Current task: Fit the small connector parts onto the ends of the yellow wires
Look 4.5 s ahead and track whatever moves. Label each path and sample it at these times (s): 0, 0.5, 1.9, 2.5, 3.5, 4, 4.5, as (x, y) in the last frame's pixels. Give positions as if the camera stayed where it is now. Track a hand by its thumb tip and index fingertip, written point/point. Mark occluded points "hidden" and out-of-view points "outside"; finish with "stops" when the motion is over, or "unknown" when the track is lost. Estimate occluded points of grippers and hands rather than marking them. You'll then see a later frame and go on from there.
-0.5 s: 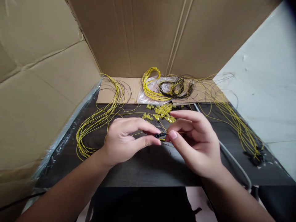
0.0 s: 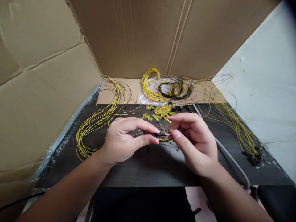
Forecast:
right hand: (174, 133)/(170, 120) (172, 138)/(169, 131) (171, 135)/(169, 137) (168, 136)/(168, 137) (167, 138)/(166, 137) (168, 137)/(166, 138) (165, 136)/(166, 133)

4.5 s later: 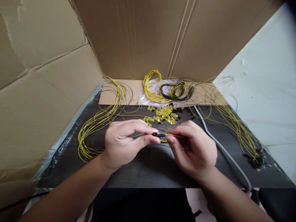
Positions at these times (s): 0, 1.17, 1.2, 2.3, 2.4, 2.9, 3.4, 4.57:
small black connector: (158, 134) (158, 137) (158, 137) (156, 132) (156, 131) (161, 134) (161, 133) (145, 115)
yellow and black wire pair: (169, 135) (168, 142) (168, 142) (164, 136) (164, 136) (166, 136) (164, 132) (173, 112)
left hand: (157, 139)/(157, 134) (160, 147)/(160, 136) (160, 147)/(160, 136) (159, 137)/(157, 132) (157, 135)/(155, 130) (161, 139)/(160, 134) (165, 141)/(160, 137) (145, 120)/(145, 113)
right hand: (167, 137)/(169, 134) (166, 144)/(167, 138) (167, 144)/(167, 139) (169, 138)/(168, 139) (169, 139)/(167, 140) (168, 141)/(167, 136) (164, 137)/(161, 131) (200, 115)/(200, 113)

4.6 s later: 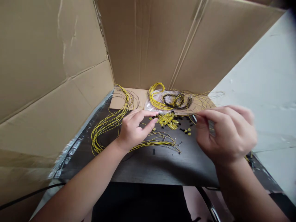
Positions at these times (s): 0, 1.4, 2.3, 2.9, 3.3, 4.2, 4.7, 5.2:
yellow and black wire pair: (178, 115) (207, 111) (220, 99) (217, 99) (192, 127) (179, 111) (189, 118) (171, 119)
left hand: (155, 121)/(156, 115) (156, 119)/(154, 116) (156, 119)/(154, 117) (154, 118)/(151, 114) (161, 124)/(159, 121) (156, 122)/(154, 117) (157, 120)/(157, 113) (160, 119)/(158, 121)
right hand: (198, 118)/(198, 116) (247, 115)/(253, 110) unknown

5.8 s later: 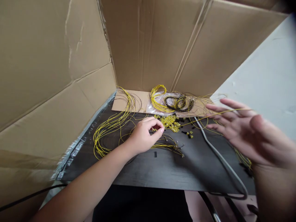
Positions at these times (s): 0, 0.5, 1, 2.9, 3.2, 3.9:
yellow and black wire pair: (208, 115) (233, 128) (235, 134) hidden hidden hidden
left hand: (162, 129)/(163, 131) (196, 156)/(197, 158) (244, 153)/(236, 151) (168, 137)/(167, 138) (166, 133)/(166, 134) (165, 129)/(164, 133)
right hand: (247, 113)/(221, 102) (252, 56)/(247, 71) (255, 108)/(254, 111) unknown

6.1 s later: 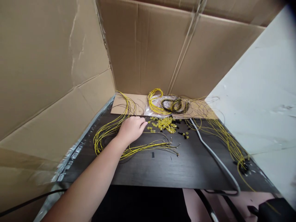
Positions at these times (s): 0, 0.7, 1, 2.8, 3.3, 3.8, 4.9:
yellow and black wire pair: (215, 133) (157, 133) (147, 133) (202, 112) (204, 120) (199, 146) (163, 128)
left hand: (147, 123)/(143, 126) (142, 124)/(138, 126) (137, 121)/(132, 124) (119, 100)/(122, 107) (119, 101)/(120, 107) (116, 107)/(112, 110) (160, 126)/(158, 129)

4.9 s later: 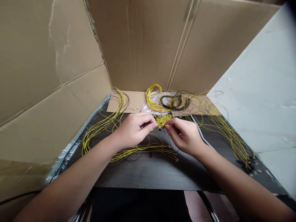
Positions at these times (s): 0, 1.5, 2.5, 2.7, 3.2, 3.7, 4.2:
yellow and black wire pair: (160, 127) (158, 129) (150, 145) stops
left hand: (157, 125)/(154, 129) (155, 130)/(154, 118) (155, 128)/(156, 129) (156, 130)/(157, 131) (156, 131)/(156, 133) (155, 130)/(155, 133) (156, 132)/(157, 135)
right hand: (167, 129)/(166, 129) (175, 131)/(174, 131) (179, 132)/(178, 131) (178, 133)/(178, 133) (174, 136)/(174, 136) (171, 136)/(171, 133) (174, 141)/(172, 127)

